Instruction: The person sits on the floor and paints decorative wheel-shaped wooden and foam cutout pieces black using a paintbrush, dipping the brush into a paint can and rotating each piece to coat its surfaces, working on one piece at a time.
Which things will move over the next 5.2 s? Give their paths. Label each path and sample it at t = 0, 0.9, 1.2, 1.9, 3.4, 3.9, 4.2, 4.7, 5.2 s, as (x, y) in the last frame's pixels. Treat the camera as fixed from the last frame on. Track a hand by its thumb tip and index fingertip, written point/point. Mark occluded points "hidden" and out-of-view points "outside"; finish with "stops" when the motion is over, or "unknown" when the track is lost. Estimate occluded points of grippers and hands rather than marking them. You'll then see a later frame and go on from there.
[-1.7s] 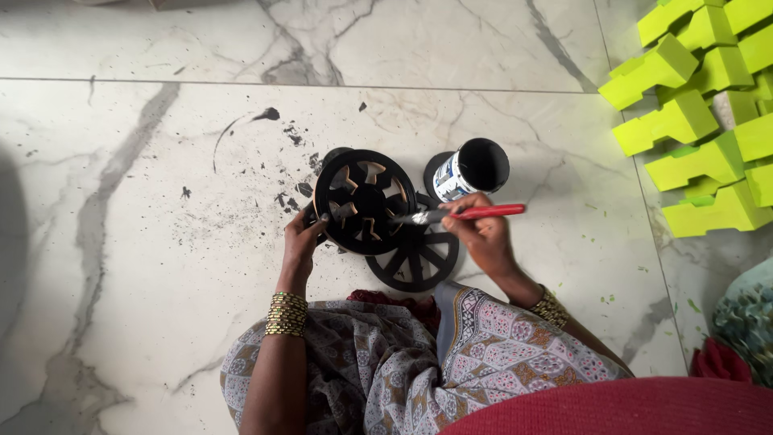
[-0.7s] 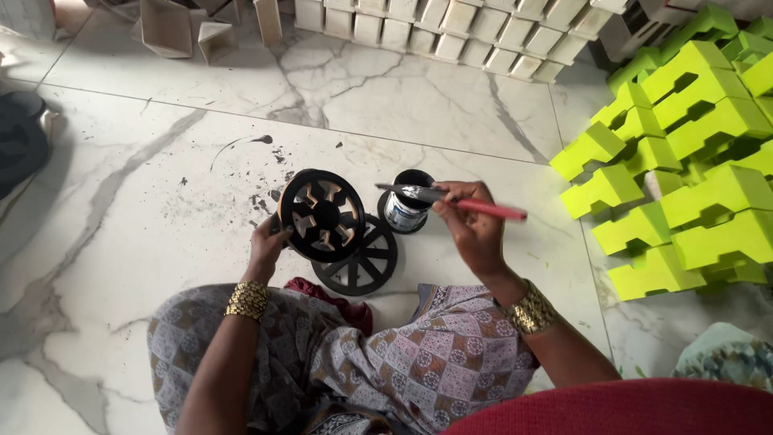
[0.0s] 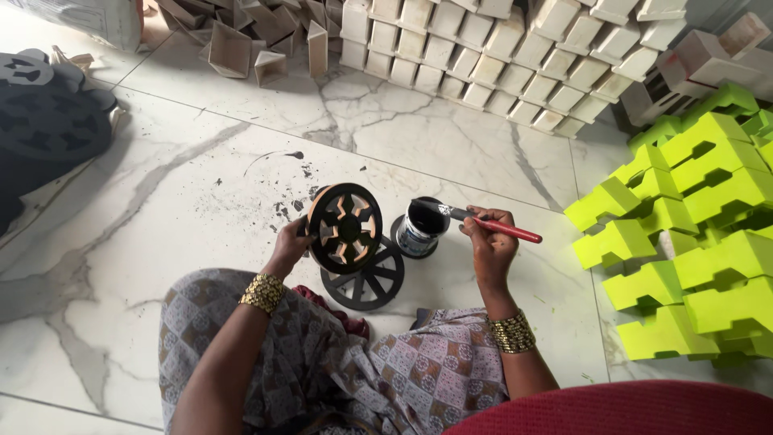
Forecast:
red-handled paintbrush: (476, 220) (376, 176) (310, 191) (430, 207) (422, 233) (474, 231) (464, 229) stops
wooden cutout wheel with one black face: (345, 227) (350, 257) (346, 265) (358, 257) (353, 255) (349, 199) (336, 234) stops
left hand: (318, 234)/(318, 217) (317, 262)/(319, 255) (320, 269)/(322, 261) (326, 260)/(330, 253) (316, 257)/(315, 250) (330, 219)/(337, 207) (346, 278)/(355, 263) (317, 233)/(315, 235) (339, 298)/(319, 300)
right hand: (469, 219)/(481, 217) (393, 172)/(392, 174) (320, 174)/(320, 179) (432, 208)/(437, 207) (419, 234)/(425, 228) (473, 230)/(485, 229) (466, 229)/(478, 226) (470, 222)/(481, 220) (472, 225)/(483, 224)

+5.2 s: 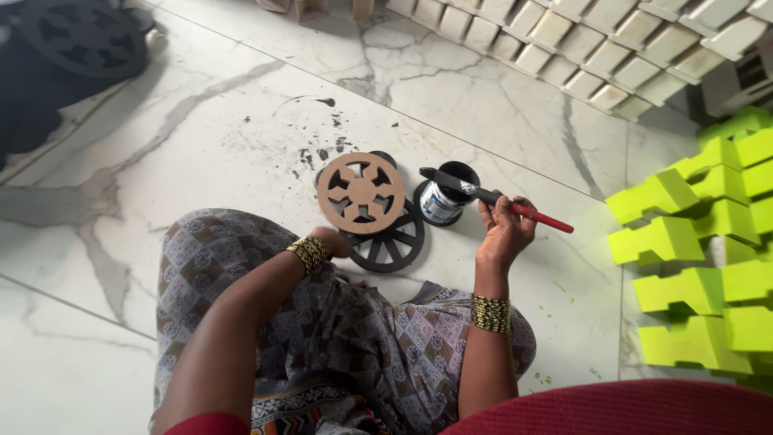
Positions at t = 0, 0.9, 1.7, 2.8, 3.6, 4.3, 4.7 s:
red-handled paintbrush: (496, 199) (468, 207) (533, 238) (516, 229) (514, 216) (521, 234) (503, 218)
wooden cutout wheel with one black face: (361, 192) (370, 216) (372, 208) (360, 200) (368, 185) (370, 205) (374, 196)
left hand: (355, 254)/(335, 254) (326, 188)/(326, 192) (326, 186)/(326, 194) (366, 240)/(373, 226) (334, 177)/(343, 179) (341, 195)/(349, 199) (365, 171)/(368, 177)
right hand: (503, 199)/(516, 199) (461, 206)/(464, 205) (547, 237)/(549, 244) (525, 227)/(531, 232) (528, 222)/(530, 226) (529, 234)/(533, 238) (516, 222)/(523, 225)

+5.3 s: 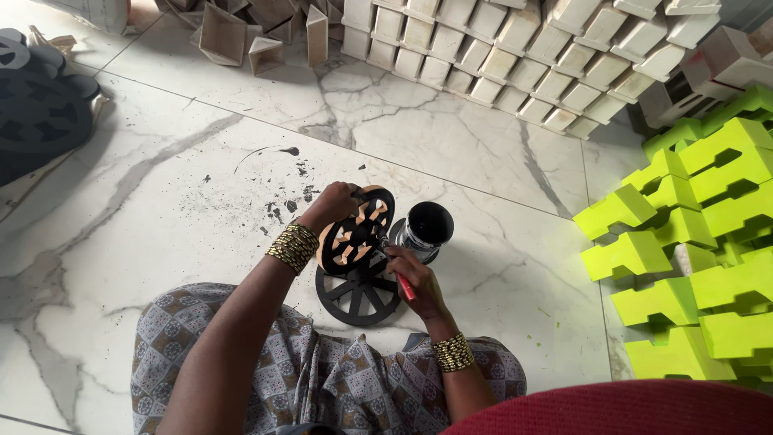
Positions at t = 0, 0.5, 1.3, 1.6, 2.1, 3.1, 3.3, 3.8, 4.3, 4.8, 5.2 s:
red-handled paintbrush: (394, 267) (400, 264) (401, 258) (402, 260) (395, 267) (399, 264) (394, 263) (400, 267) (391, 267) (382, 283) (385, 282)
right hand: (395, 268)/(390, 268) (402, 264)/(399, 264) (405, 257)/(403, 260) (404, 263)/(404, 263) (397, 267)/(392, 266) (392, 269)/(398, 269) (390, 268)/(397, 267) (389, 269)/(398, 267) (383, 271)/(389, 272) (377, 282)/(379, 281) (378, 284)/(387, 282)

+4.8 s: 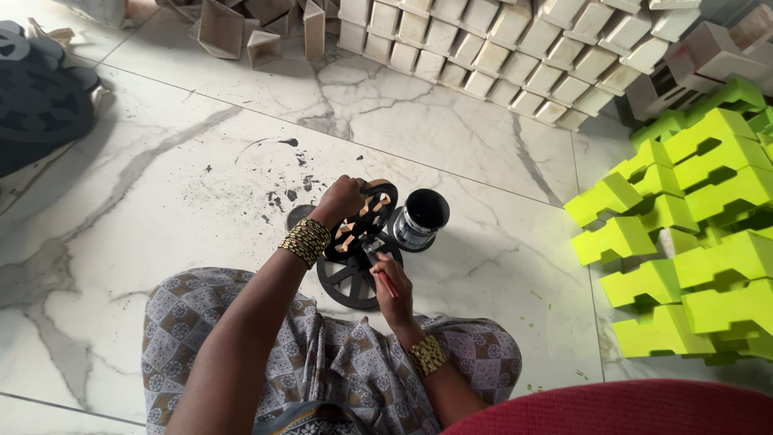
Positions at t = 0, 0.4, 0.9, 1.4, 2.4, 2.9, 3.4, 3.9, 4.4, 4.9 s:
red-handled paintbrush: (380, 269) (384, 268) (393, 266) (364, 271) (361, 272) (381, 267) (408, 260) (437, 254) (399, 260) (398, 253)
left hand: (362, 195)/(366, 188) (358, 194)/(358, 186) (361, 195)/(360, 187) (363, 196)/(366, 186) (363, 196)/(366, 187) (358, 196)/(361, 186) (347, 198)/(349, 188) (342, 197)/(346, 189) (349, 200)/(352, 189) (354, 205)/(359, 194)
right hand: (375, 268)/(377, 267) (377, 270)/(385, 268) (385, 268)/(389, 264) (356, 277)/(361, 268) (361, 274)/(361, 272) (376, 270)/(378, 267) (400, 262)/(401, 259) (429, 254)/(431, 249) (399, 261)/(394, 258) (402, 258)/(399, 254)

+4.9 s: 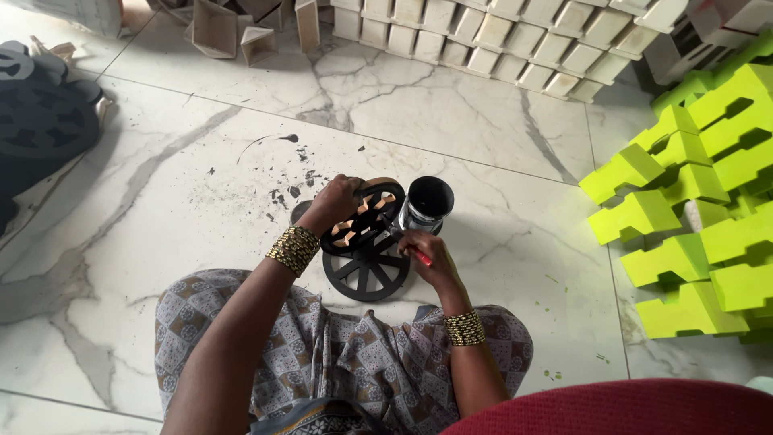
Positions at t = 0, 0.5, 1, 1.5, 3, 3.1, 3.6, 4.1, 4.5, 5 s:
red-handled paintbrush: (405, 243) (474, 222) (441, 211) (494, 229) (417, 230) (418, 229) (423, 231) (413, 235) (413, 254) (375, 273)
left hand: (359, 197)/(363, 185) (346, 193)/(348, 182) (347, 195)/(346, 185) (353, 195)/(353, 185) (349, 197)/(349, 187) (347, 198)/(347, 188) (344, 195)/(344, 187) (341, 196)/(343, 187) (344, 194)/(344, 187) (349, 191)/(348, 184)
right hand: (409, 248)/(406, 244) (466, 226)/(471, 222) (436, 213)/(441, 208) (506, 227)/(506, 229) (412, 228)/(419, 227) (413, 228)/(420, 226) (415, 229)/(422, 229) (408, 237)/(413, 236) (409, 257)/(410, 259) (383, 280)/(377, 283)

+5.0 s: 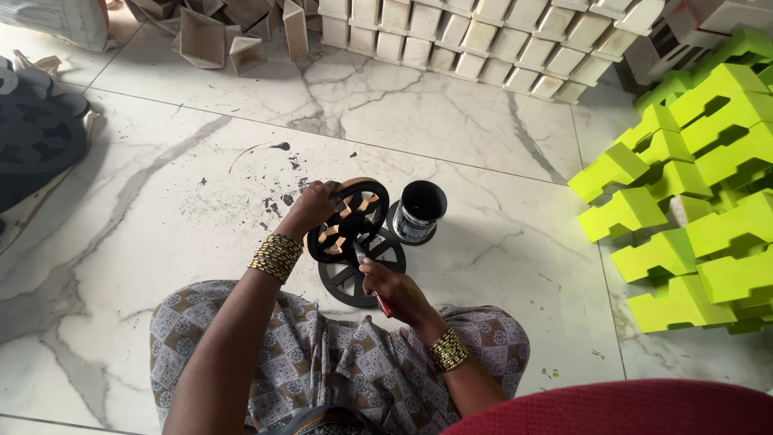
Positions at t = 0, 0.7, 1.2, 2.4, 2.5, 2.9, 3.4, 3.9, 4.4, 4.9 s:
red-handled paintbrush: (371, 278) (372, 276) (375, 276) (413, 239) (411, 241) (378, 269) (369, 280) (365, 271) (392, 267) (417, 245)
right hand: (378, 285)/(373, 288) (375, 289)/(374, 291) (379, 289)/(376, 291) (408, 239)/(417, 239) (405, 239)/(414, 240) (374, 278)/(375, 278) (370, 291)/(371, 293) (366, 280)/(366, 278) (385, 266)/(390, 264) (408, 243)/(417, 245)

